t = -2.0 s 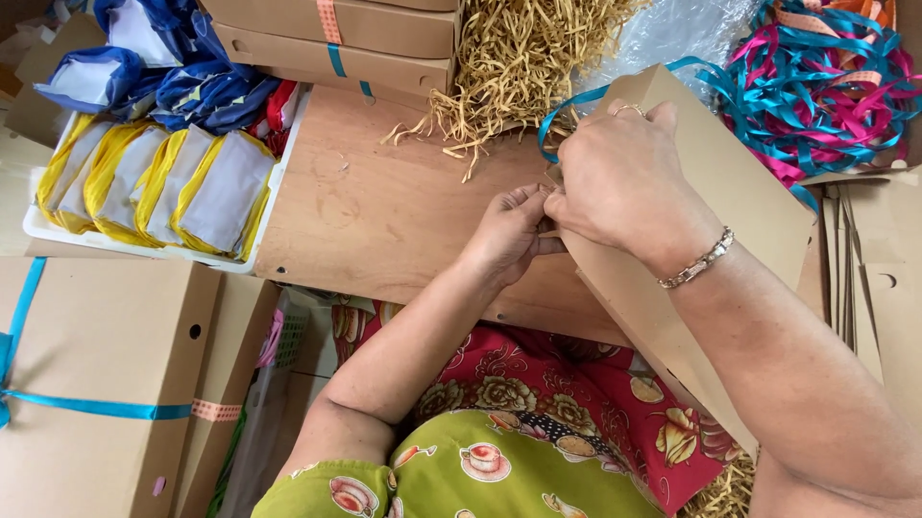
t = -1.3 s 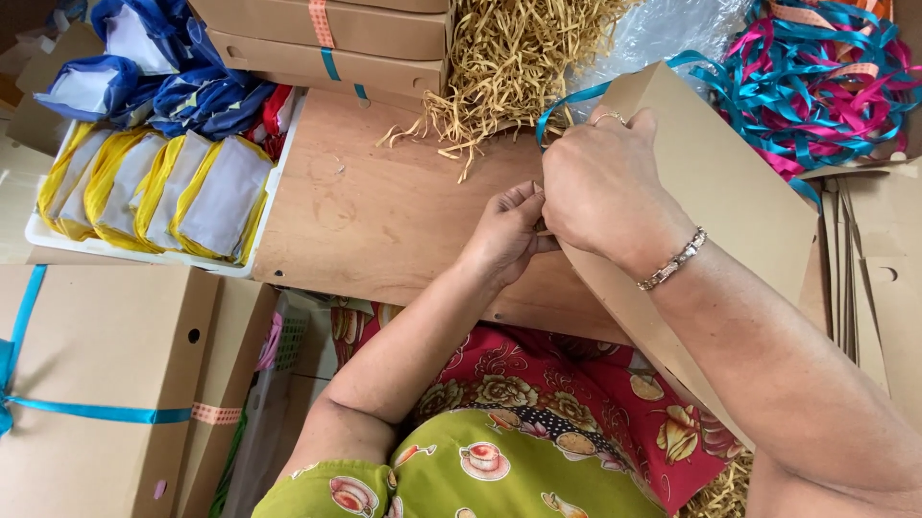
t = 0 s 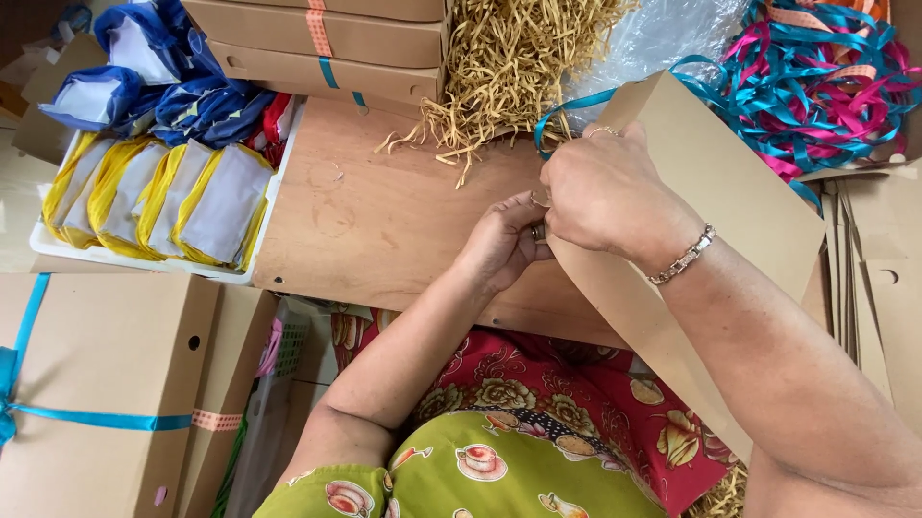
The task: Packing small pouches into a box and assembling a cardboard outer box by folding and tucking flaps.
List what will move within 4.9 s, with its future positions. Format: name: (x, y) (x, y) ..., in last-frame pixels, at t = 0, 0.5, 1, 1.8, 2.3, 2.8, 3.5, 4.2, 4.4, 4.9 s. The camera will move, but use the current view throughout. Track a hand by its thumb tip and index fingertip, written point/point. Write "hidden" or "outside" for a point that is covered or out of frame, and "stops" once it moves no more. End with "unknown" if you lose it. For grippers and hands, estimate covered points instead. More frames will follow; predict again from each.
left hand: (546, 206)/(553, 208) (541, 189)/(558, 210) (538, 192)/(563, 201) (555, 217)/(560, 208) (546, 225)/(568, 220) (555, 225)/(566, 224) (551, 209)/(566, 201) (551, 215)/(567, 204) (547, 215)/(560, 204) (537, 213)/(552, 206)
right hand: (560, 201)/(568, 213) (554, 211)/(579, 223) (545, 209)/(568, 213) (552, 196)/(573, 198) (547, 229)/(586, 182) (568, 232)/(578, 201) (565, 223)/(570, 197) (569, 166)/(579, 177) (578, 173)/(571, 140) (575, 196)/(567, 148)

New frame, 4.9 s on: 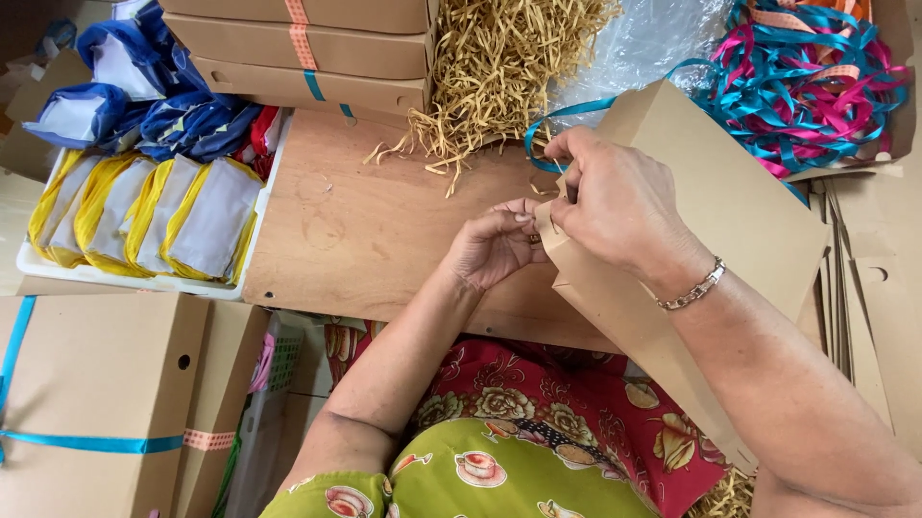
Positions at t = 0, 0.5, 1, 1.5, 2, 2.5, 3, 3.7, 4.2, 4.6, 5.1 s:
left hand: (525, 221)/(540, 213) (543, 212)/(542, 214) (538, 207)/(543, 208) (527, 233)/(544, 206) (541, 232)/(539, 216) (534, 220)/(537, 217) (539, 219)/(543, 215) (534, 219)/(537, 217) (535, 227)/(543, 214) (545, 237)/(552, 217) (539, 226)/(547, 217)
right hand: (561, 203)/(553, 155) (561, 208)/(542, 171) (549, 201)/(544, 190) (557, 209)/(537, 200) (551, 214)/(539, 207) (545, 210)/(538, 202) (545, 207)/(535, 204) (547, 215)/(543, 208) (533, 216)/(536, 211) (546, 214)/(546, 212) (564, 222)/(548, 210)

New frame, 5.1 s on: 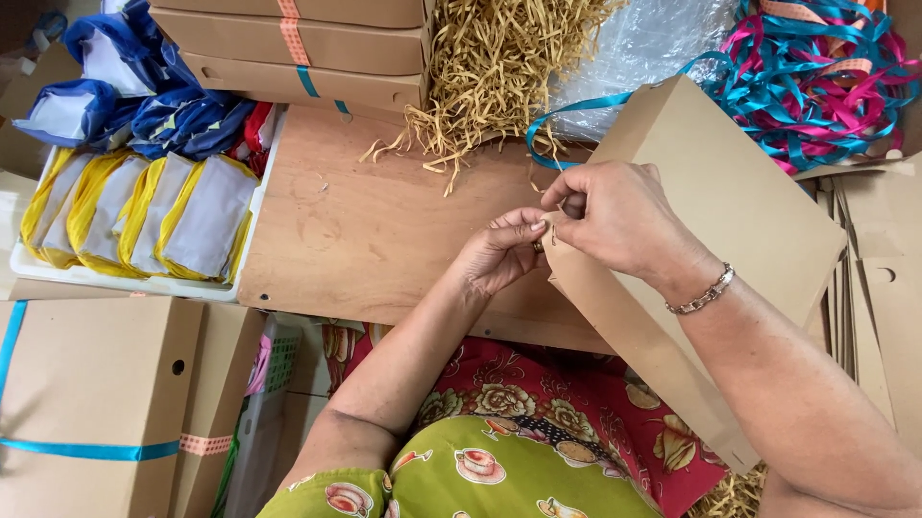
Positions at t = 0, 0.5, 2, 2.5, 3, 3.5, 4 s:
right hand: (565, 227)/(548, 214) (554, 231)/(542, 222) (554, 219)/(550, 195) (565, 234)/(550, 197) (564, 231)/(546, 187) (556, 233)/(549, 227) (540, 246)/(544, 246)

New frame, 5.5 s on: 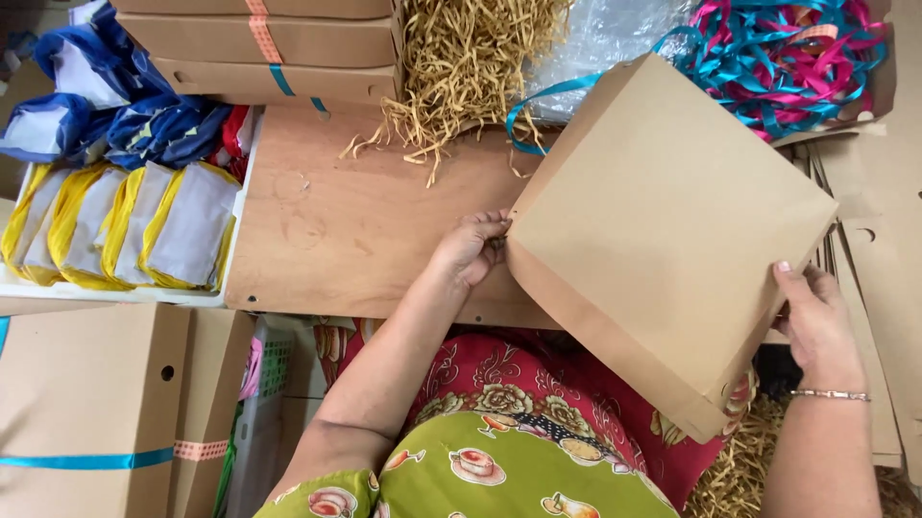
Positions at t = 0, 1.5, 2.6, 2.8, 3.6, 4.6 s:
brown cardboard box: (670, 235) (659, 167) (645, 161) (650, 158) (643, 154) (642, 146)
left hand: (512, 225)/(512, 220) (497, 98)/(492, 110) (621, 295)/(553, 226) (632, 306)/(579, 252) (598, 280)/(580, 239) (628, 281)/(620, 262)
right hand: (782, 265)/(788, 261) (734, 230)/(756, 242) (755, 215)/(730, 210) (743, 214)/(723, 206) (636, 318)/(718, 276) (657, 293)/(659, 298)

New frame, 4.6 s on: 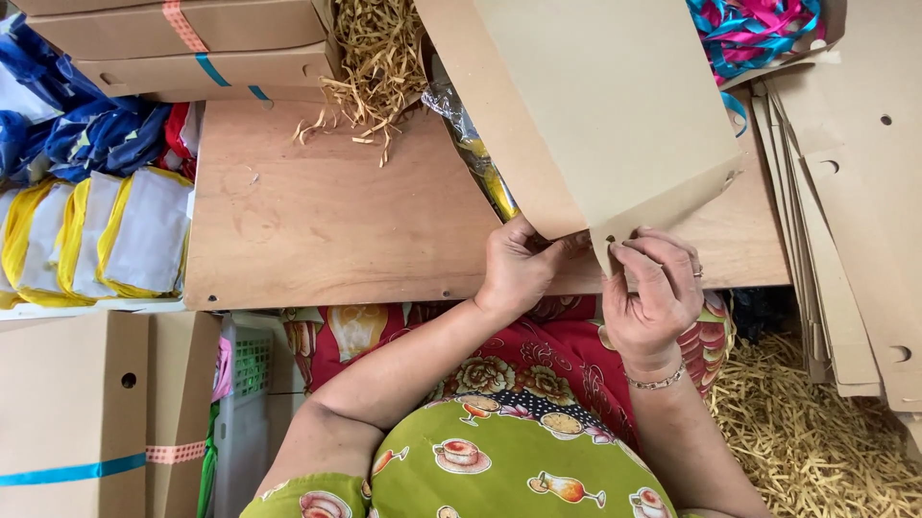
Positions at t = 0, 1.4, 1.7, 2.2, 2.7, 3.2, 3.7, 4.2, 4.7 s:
left hand: (587, 237)/(576, 220) (576, 244)/(563, 231) (578, 250)/(564, 236) (571, 241)/(552, 239) (573, 240)/(559, 238) (563, 232)/(552, 224) (565, 234)/(555, 223) (563, 243)/(559, 216) (589, 274)/(568, 236)
right hand: (608, 243)/(610, 248) (594, 237)/(599, 239) (576, 237)/(590, 246) (580, 233)/(576, 238) (573, 230)/(576, 234) (554, 246)/(561, 247) (622, 206)/(648, 198) (614, 208)/(621, 182) (641, 208)/(623, 222)

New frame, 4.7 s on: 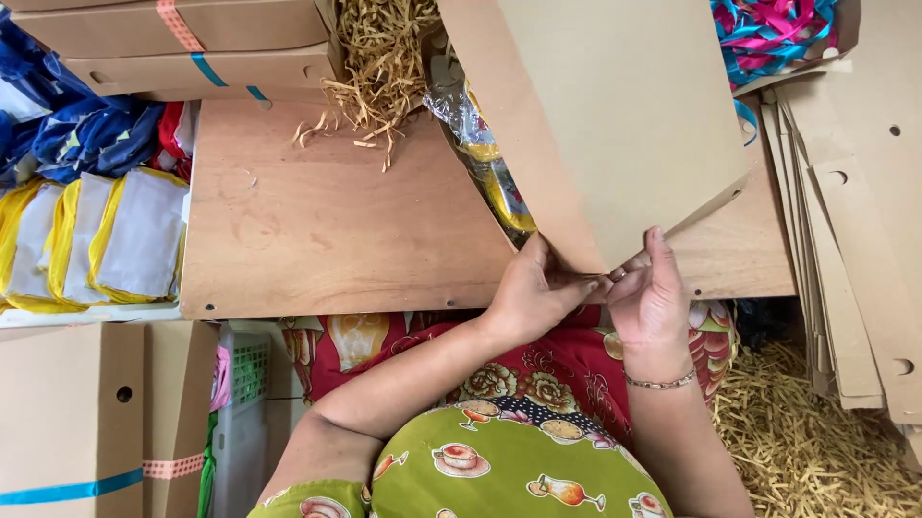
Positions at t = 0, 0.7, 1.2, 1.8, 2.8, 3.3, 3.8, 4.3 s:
brown cardboard box: (592, 104) (601, 119) (613, 112) (618, 117) (623, 121) (638, 124) (666, 130) (666, 80)
left hand: (600, 286)/(579, 246) (562, 236)/(502, 228) (599, 246)/(539, 239) (512, 109)/(434, 110) (497, 68)/(478, 50) (497, 106)/(477, 93) (507, 179)/(495, 137) (499, 148)/(477, 127)
right hand: (656, 220)/(635, 233) (646, 247)/(630, 245) (650, 261)/(641, 266) (655, 261)/(635, 273) (769, 164)/(765, 179) (786, 152)/(766, 140) (793, 177)/(786, 143) (796, 94)/(804, 100)

